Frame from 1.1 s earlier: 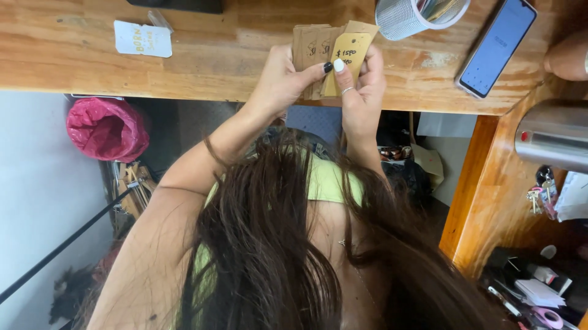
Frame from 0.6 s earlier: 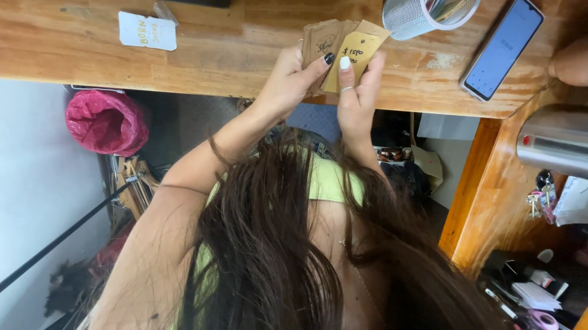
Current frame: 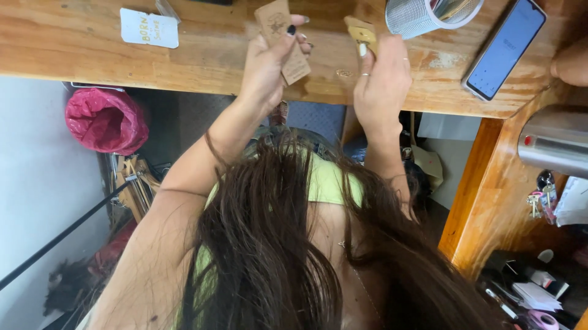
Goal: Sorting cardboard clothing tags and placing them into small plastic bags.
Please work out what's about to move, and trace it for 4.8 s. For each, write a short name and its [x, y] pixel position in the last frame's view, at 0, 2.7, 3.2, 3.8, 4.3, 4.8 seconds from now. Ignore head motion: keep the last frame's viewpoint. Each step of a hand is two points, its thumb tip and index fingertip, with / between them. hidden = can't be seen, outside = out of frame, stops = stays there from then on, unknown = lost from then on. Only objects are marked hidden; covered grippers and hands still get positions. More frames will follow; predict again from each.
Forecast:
stack of brown cardboard tags: [282, 41] [355, 52] [316, 78] [324, 76] [330, 74] [323, 69]
left hand: [296, 37]/[304, 22] [361, 61]/[387, 46] [316, 73]/[341, 67] [328, 81]/[344, 64] [326, 82]/[328, 67] [322, 76]/[327, 66]

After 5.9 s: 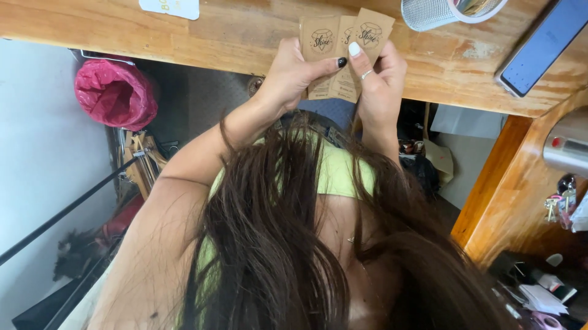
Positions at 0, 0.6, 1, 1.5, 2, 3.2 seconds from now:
stack of brown cardboard tags: [340, 53] [339, 70] [331, 77] [329, 73] [343, 67] [340, 54]
left hand: [344, 62]/[345, 44] [331, 66]/[338, 60] [334, 83]/[339, 74] [326, 67]/[332, 62] [324, 63]/[328, 68] [340, 64]/[343, 62]
right hand: [352, 48]/[353, 38] [362, 66]/[369, 67] [345, 75]/[363, 49] [349, 71]/[352, 65] [375, 56]/[375, 54] [363, 41]/[363, 14]

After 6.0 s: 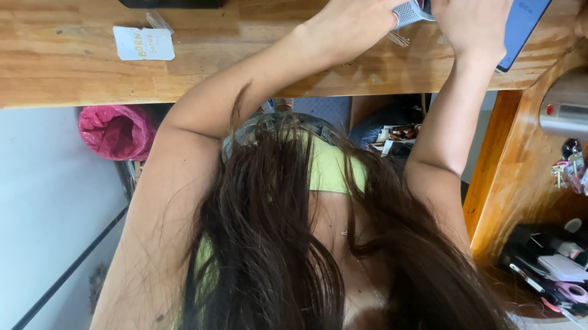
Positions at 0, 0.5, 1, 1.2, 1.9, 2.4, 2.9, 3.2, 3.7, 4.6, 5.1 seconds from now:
stack of brown cardboard tags: [397, 39] [392, 39] [339, 32] [320, 26] [323, 36] [298, 40] [283, 29] [283, 29] [289, 29] [298, 46] [309, 67]
white mesh cup: [413, 11] [408, 10] [399, 5] stops
left hand: [391, 13]/[400, 10] [396, 33]/[399, 18] [345, 46]/[351, 35] [332, 33]/[341, 30] [327, 44]/[329, 26] [300, 38]/[315, 24] [286, 38]/[291, 17] [285, 41]/[297, 19] [287, 47]/[293, 42] [293, 57]/[294, 44] [306, 72]/[311, 61]

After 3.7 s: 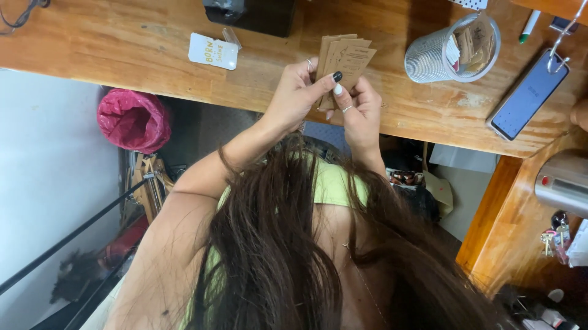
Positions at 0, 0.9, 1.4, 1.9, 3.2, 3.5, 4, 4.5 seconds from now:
stack of brown cardboard tags: [343, 64] [344, 79] [349, 98] [351, 94] [344, 85] [350, 83] [344, 70] [348, 70]
left hand: [339, 78]/[343, 75] [338, 87]/[340, 77] [346, 102]/[350, 94] [347, 101]/[345, 86] [345, 91]/[346, 78] [341, 82]/[349, 70] [344, 80]/[347, 64] [334, 65]/[349, 64]
right hand: [336, 86]/[335, 83] [343, 98]/[345, 95] [360, 107]/[358, 118] [391, 98]/[388, 103] [366, 83]/[368, 80] [380, 77]/[380, 73] [354, 78]/[363, 64] [348, 75]/[358, 65]

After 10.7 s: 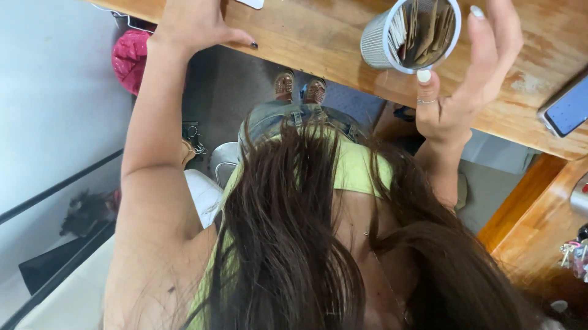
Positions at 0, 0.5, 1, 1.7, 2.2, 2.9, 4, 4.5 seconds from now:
white Born to Shine card: [250, 3] outside outside outside stops
right hand: [430, 73]/[476, 14] [467, 73]/[498, 31] outside outside/[580, 10] [573, 102]/[567, 99] [579, 97]/[578, 96] unknown

